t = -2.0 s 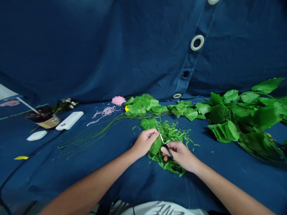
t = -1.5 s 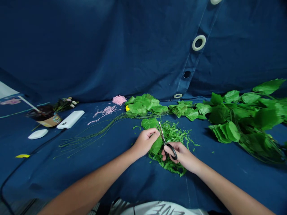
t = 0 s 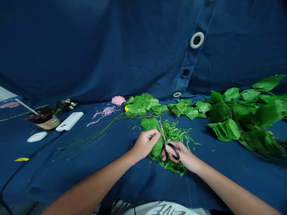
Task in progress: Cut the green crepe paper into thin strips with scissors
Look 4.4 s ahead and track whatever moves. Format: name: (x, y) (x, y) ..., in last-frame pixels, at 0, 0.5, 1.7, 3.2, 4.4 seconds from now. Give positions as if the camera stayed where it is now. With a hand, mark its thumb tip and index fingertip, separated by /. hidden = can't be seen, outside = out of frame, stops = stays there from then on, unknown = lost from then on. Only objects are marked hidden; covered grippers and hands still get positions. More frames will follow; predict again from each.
black-handled scissors: (165, 142) (165, 142) (165, 144) (170, 137) (172, 133)
leaf-shaped green crepe paper piece: (157, 146) (157, 146) (157, 146) (155, 139) (158, 127)
left hand: (160, 134)/(159, 141) (160, 135)/(159, 142) (159, 134)/(158, 141) (155, 128)/(157, 133) (161, 132)/(161, 131)
right hand: (165, 145)/(163, 156) (164, 147)/(164, 157) (163, 151)/(165, 156) (166, 143)/(167, 149) (169, 137)/(168, 142)

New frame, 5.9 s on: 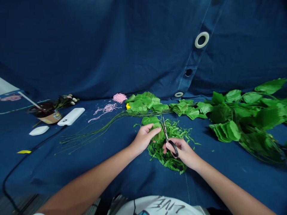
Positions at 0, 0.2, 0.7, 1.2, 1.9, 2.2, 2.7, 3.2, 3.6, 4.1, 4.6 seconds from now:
right hand: (165, 145)/(163, 151) (165, 147)/(164, 153) (164, 150)/(165, 154) (166, 144)/(163, 150) (167, 144)/(167, 152) (166, 145)/(165, 153) (169, 140)/(167, 148) (167, 142)/(166, 148) stops

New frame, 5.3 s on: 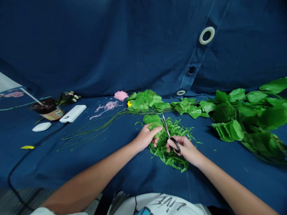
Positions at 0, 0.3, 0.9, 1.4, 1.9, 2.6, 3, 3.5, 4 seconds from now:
leaf-shaped green crepe paper piece: (156, 130) (155, 129) (155, 130) (155, 131) (155, 131) (155, 132) (156, 131) (160, 134) (159, 132)
left hand: (163, 128)/(161, 132) (162, 127)/(160, 128) (162, 129)/(158, 124) (163, 128)/(160, 125) (162, 130)/(159, 125) (162, 129)/(159, 134) (161, 129)/(158, 134) (167, 134)/(165, 138) (167, 132)/(166, 136)
right hand: (167, 141)/(167, 148) (166, 145)/(166, 151) (167, 146)/(167, 153) (167, 143)/(165, 152) (166, 146)/(167, 154) (167, 144)/(167, 154) (166, 145)/(168, 153) (169, 140)/(168, 147) (168, 140)/(167, 146)

